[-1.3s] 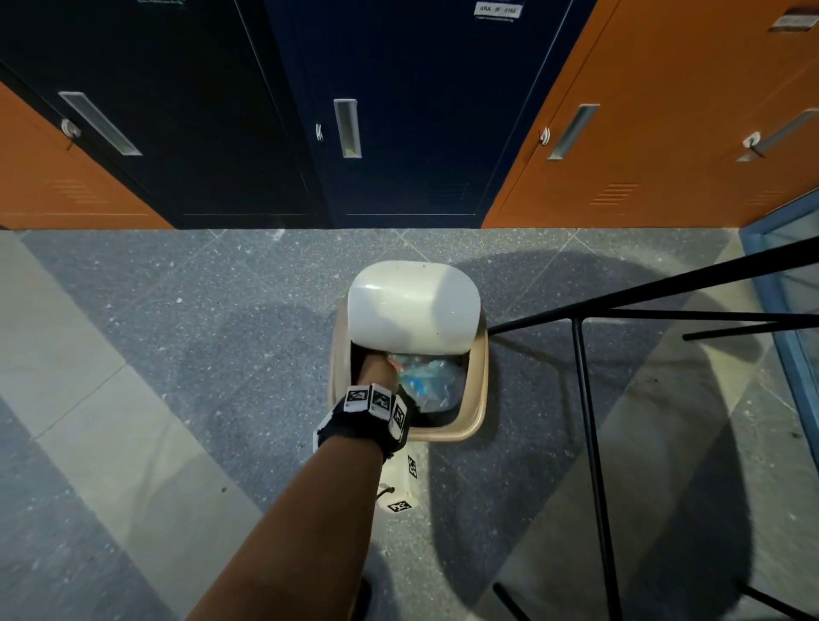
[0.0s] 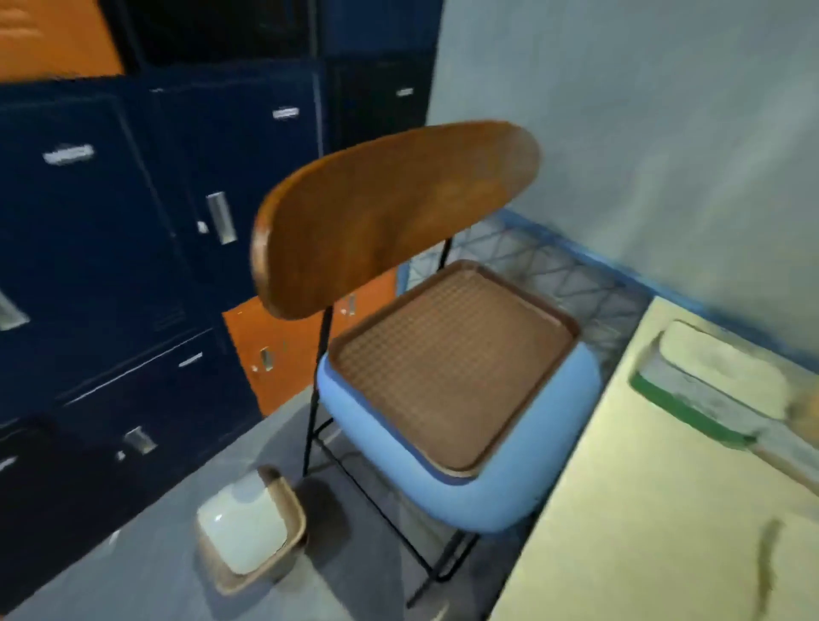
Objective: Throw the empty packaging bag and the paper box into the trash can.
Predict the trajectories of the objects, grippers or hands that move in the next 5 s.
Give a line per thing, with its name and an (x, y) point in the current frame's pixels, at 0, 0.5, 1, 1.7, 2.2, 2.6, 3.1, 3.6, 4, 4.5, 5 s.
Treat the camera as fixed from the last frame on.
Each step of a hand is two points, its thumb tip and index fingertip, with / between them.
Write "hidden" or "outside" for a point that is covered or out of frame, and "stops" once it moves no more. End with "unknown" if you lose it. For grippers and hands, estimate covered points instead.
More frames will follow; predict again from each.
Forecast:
white paper clamshell box: hidden outside outside outside outside (733, 614) (687, 618) outside (695, 615) (687, 617) outside

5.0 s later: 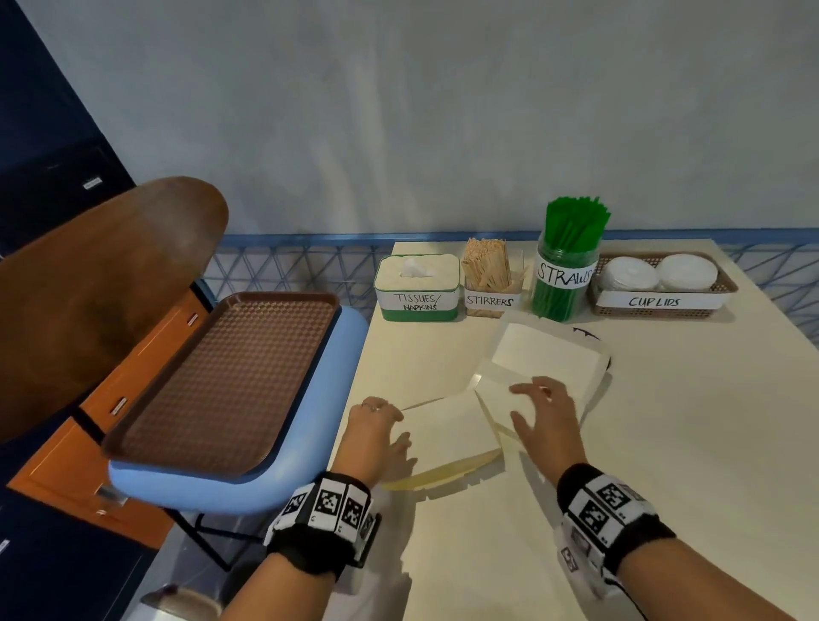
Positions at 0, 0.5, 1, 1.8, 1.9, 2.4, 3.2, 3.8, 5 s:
white paper clamshell box: (442, 440) (411, 434) (411, 434) (411, 434) (411, 434) (411, 434) (407, 444) (285, 425) outside
white paper clamshell box: (540, 371) (547, 374) (598, 350) (587, 438) (587, 447) (584, 450) (531, 452) (369, 390) outside
left hand: (408, 436)/(403, 412) (514, 421)/(504, 394) (566, 398)/(528, 382) (539, 421)/(569, 421) (520, 445)/(565, 435) (541, 471)/(559, 420) (391, 467)/(358, 432) (287, 447)/(267, 455) outside
right hand: (516, 414)/(512, 391) (570, 416)/(581, 390) (594, 412)/(605, 406) (611, 436)/(594, 426) (606, 460)/(587, 444) (598, 474)/(590, 429) (554, 478)/(577, 471) (404, 416)/(410, 416) outside

